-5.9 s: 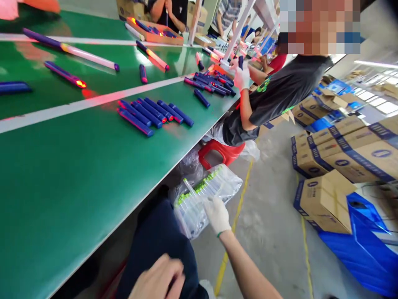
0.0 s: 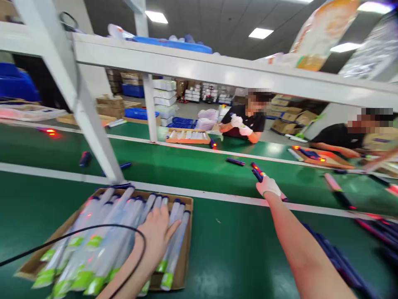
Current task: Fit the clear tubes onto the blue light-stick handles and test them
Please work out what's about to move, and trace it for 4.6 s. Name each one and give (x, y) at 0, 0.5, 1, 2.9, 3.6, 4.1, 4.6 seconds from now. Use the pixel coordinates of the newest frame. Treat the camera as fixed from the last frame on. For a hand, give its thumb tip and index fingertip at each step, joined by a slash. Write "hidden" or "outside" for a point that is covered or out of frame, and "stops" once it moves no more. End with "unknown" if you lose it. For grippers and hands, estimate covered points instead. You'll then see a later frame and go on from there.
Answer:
blue light-stick handle: (258, 174) (275, 178) (273, 199) outside (213, 214) (216, 181) (315, 208)
clear tube with green end: hidden hidden (216, 223) (174, 233) (197, 177) (203, 162) (291, 189)
clear tube with green end: hidden hidden hidden hidden hidden (178, 225) (167, 207)
right hand: (256, 184)/(261, 183) (275, 188)/(279, 187) (272, 206)/(278, 212) outside/(200, 275) unknown

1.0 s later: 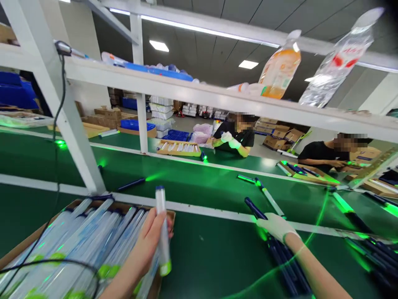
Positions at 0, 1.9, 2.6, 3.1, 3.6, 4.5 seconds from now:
blue light-stick handle: (257, 213) outside (188, 228) (197, 193) (272, 219) (272, 219)
clear tube with green end: (163, 231) (132, 245) (174, 188) (186, 174) (255, 200) (255, 200)
clear tube with green end: hidden hidden hidden (152, 240) (138, 220) (144, 229)
blue light-stick handle: hidden hidden hidden hidden (178, 215) (123, 291)
left hand: (165, 210)/(168, 218) (144, 213)/(154, 227) outside/(230, 298) (163, 263)/(164, 246) (144, 200)/(144, 211) (141, 209)/(149, 220)
right hand: (257, 221)/(263, 226) outside unknown

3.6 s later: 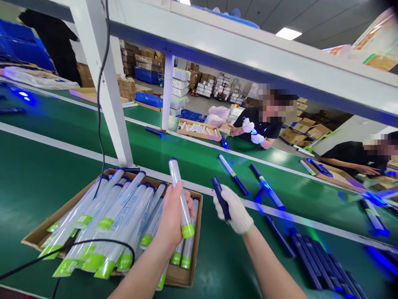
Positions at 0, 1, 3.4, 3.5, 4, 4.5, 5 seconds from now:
clear tube with green end: (181, 198) (194, 209) (236, 225) (218, 208) (237, 165) stops
blue light-stick handle: (221, 199) outside (293, 281) (245, 258) (253, 185) stops
clear tube with green end: hidden hidden hidden hidden (186, 223) (206, 209) (196, 213)
blue light-stick handle: hidden hidden hidden hidden hidden (241, 279) (221, 291)
left hand: (185, 178)/(182, 188) (188, 188)/(196, 201) (234, 231)/(242, 237) (214, 204)/(216, 203) (175, 223)/(177, 216) (195, 180)/(198, 183) (185, 181)/(189, 184)
right hand: (218, 188)/(212, 191) outside/(214, 260) (234, 260)/(246, 220) (221, 248)/(219, 224) (248, 192)/(250, 187) (231, 275)/(221, 265) (212, 282)/(203, 275)

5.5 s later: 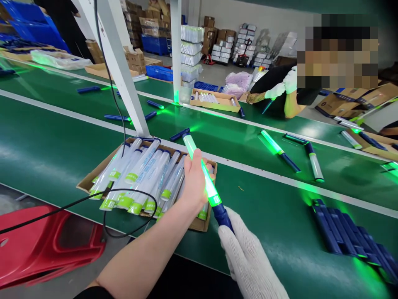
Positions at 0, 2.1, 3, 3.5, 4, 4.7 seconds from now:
clear tube with green end: (201, 169) hidden (325, 154) stops
blue light-stick handle: (225, 224) hidden (366, 181) stops
clear tube with green end: hidden (197, 182) (205, 172) (198, 172) (199, 173) (207, 174)
blue light-stick handle: hidden hidden (226, 232) (224, 236) (227, 235) (232, 241)
left hand: (203, 144)/(198, 157) (196, 181)/(198, 177) (200, 152)/(206, 153) (188, 153)/(200, 155) (189, 155)/(200, 158) (211, 157)/(208, 159)

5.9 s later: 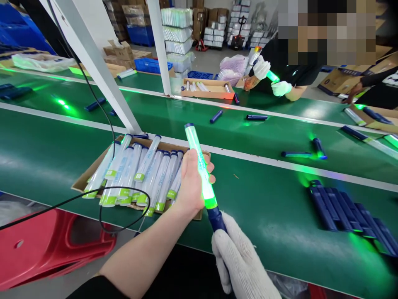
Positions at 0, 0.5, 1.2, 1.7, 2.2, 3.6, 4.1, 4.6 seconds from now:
clear tube with green end: (201, 166) (207, 168) (226, 158) (227, 158) (229, 158) (267, 123) stops
blue light-stick handle: (218, 228) (223, 221) (242, 210) hidden hidden (327, 154) stops
blue light-stick handle: hidden hidden hidden hidden hidden (225, 239) (224, 239) (218, 234)
left hand: (196, 144)/(201, 155) (202, 150)/(207, 157) (222, 138)/(226, 148) (322, 247)/(298, 222) (230, 174)/(223, 159) unknown
right hand: (218, 233)/(215, 224) (211, 224)/(214, 213) (227, 214)/(230, 203) unknown

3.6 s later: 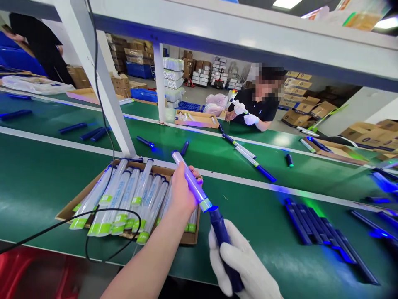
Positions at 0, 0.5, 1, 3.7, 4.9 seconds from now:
clear tube with green end: hidden (196, 183) (194, 183) hidden (239, 164)
blue light-stick handle: (225, 247) (224, 252) (218, 249) hidden (255, 179)
clear tube with green end: hidden hidden hidden (183, 202) (190, 185)
right hand: (222, 242)/(213, 247) (215, 245)/(208, 242) (211, 248)/(205, 252) unknown

